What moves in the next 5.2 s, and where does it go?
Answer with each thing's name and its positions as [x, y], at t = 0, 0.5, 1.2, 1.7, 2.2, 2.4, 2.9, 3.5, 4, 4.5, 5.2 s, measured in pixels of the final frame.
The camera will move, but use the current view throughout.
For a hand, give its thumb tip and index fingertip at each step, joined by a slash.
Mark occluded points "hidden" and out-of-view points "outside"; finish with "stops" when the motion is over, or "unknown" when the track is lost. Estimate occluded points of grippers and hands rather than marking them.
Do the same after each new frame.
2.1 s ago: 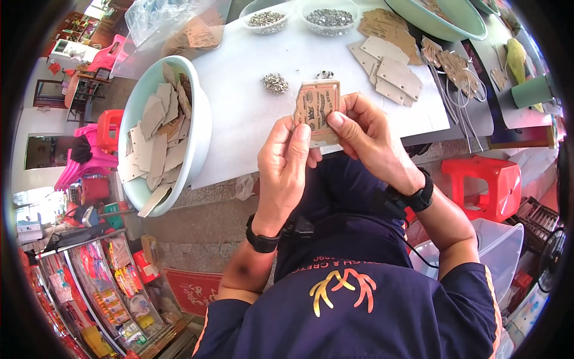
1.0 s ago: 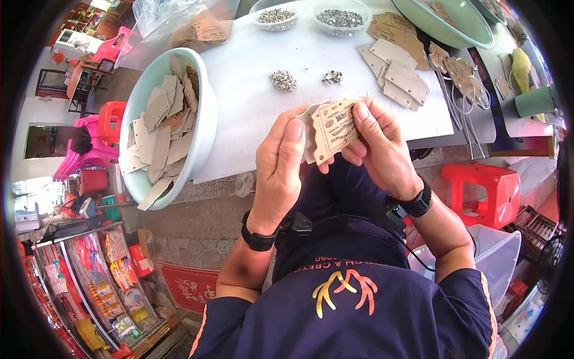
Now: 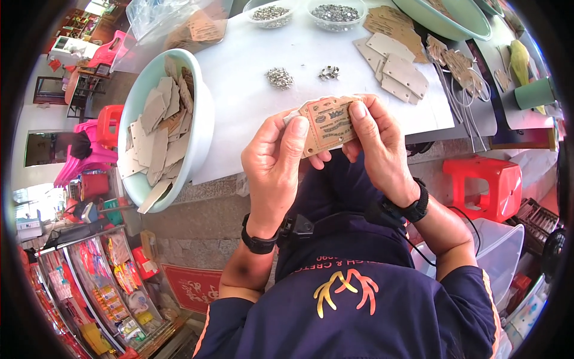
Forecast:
brown printed paper tag: [327, 125] [332, 129] [315, 128] [274, 144] [275, 146] [275, 144] [287, 132] [340, 131] [354, 141] [353, 149] [358, 158]
grey cardboard backing tag: [292, 118] [297, 120] [279, 126] [241, 147] [243, 147] [243, 145] [253, 131] [304, 116] [325, 119] [327, 127] [341, 142]
left hand: [299, 121]/[311, 113] [304, 124]/[316, 115] [297, 129]/[301, 116] [253, 143]/[264, 137] [255, 144]/[265, 135] [255, 143]/[266, 135] [266, 128]/[277, 123] [325, 120]/[328, 122] [345, 127]/[338, 129] [344, 138]/[341, 134] [353, 157]/[339, 142]
right hand: [357, 105]/[338, 110] [355, 106]/[337, 115] [338, 106]/[322, 116] [310, 97]/[313, 94] [312, 60]/[317, 58] [311, 61]/[316, 59] [301, 69]/[301, 66] [331, 106]/[328, 109] [342, 115]/[341, 120] [345, 123]/[348, 126] [359, 138]/[361, 141]

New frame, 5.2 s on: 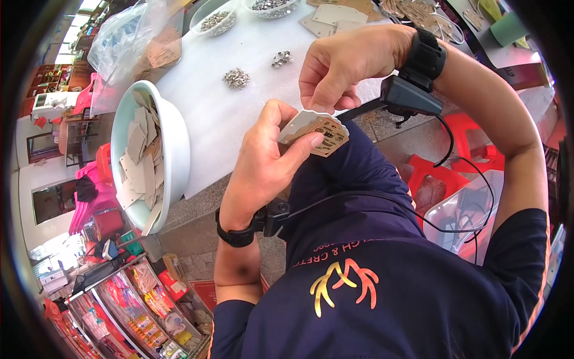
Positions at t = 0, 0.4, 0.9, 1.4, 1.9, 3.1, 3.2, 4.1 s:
brown printed paper tag: [325, 136] [318, 135] [323, 141] [317, 136] [321, 138] [310, 127] [310, 128] [304, 122]
grey cardboard backing tag: [302, 124] [309, 111] [316, 116] [311, 110] [316, 113] [298, 105] [299, 105] [291, 95]
left hand: [318, 135]/[301, 124] [314, 138]/[305, 108] [319, 141]/[313, 118] [314, 136]/[307, 115] [318, 139]/[313, 117] [307, 129]/[298, 109] [308, 129]/[300, 111] [300, 120]/[292, 97]
right hand: [316, 115]/[323, 117] [320, 101]/[318, 108] [325, 107]/[325, 113] [319, 97]/[321, 105] [321, 103]/[327, 114] [313, 98]/[305, 99] [315, 98]/[307, 101] [306, 86]/[306, 100]

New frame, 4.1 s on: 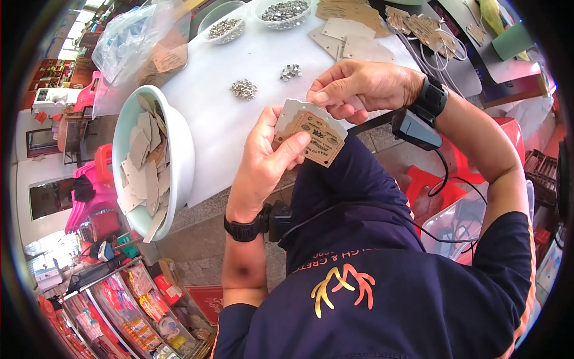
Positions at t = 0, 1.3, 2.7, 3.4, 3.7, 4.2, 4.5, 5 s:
brown printed paper tag: [313, 137] [284, 114] [271, 157] [276, 160] [276, 158] [279, 154] [278, 150] [255, 129]
grey cardboard backing tag: [301, 110] [293, 92] [291, 115] [297, 121] [297, 121] [300, 119] [298, 114] [291, 106]
left hand: [309, 135]/[301, 112] [268, 100]/[266, 82] [276, 105]/[276, 101] [287, 110]/[284, 106] [285, 110]/[283, 104] [285, 106]/[284, 101] [284, 103]/[283, 97] [227, 93]/[236, 90]
right hand: [317, 103]/[315, 115] [284, 69]/[286, 74] [286, 86]/[284, 96] [289, 91]/[290, 102] [289, 91]/[290, 100] [296, 101]/[292, 97] [291, 96]/[289, 97] [290, 82]/[292, 89]

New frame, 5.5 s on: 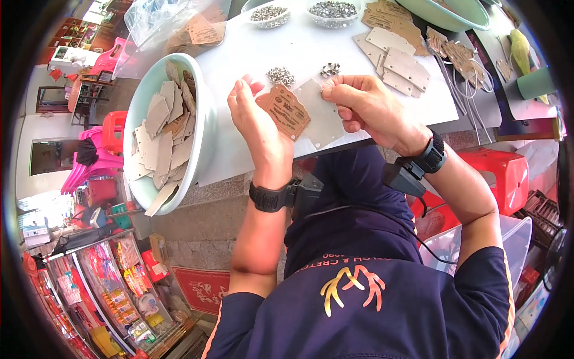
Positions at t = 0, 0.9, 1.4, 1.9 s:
brown printed paper tag: [284, 111] [308, 97] [326, 125] [321, 108]
grey cardboard backing tag: [319, 114] [335, 117] [320, 90] [342, 118]
left hand: [240, 82]/[250, 78] [288, 107]/[284, 91] [316, 111]/[313, 102] [303, 97]/[295, 89]
right hand: [325, 90]/[327, 103] [339, 78]/[341, 89] [334, 85]/[333, 93] [338, 85]/[336, 96]

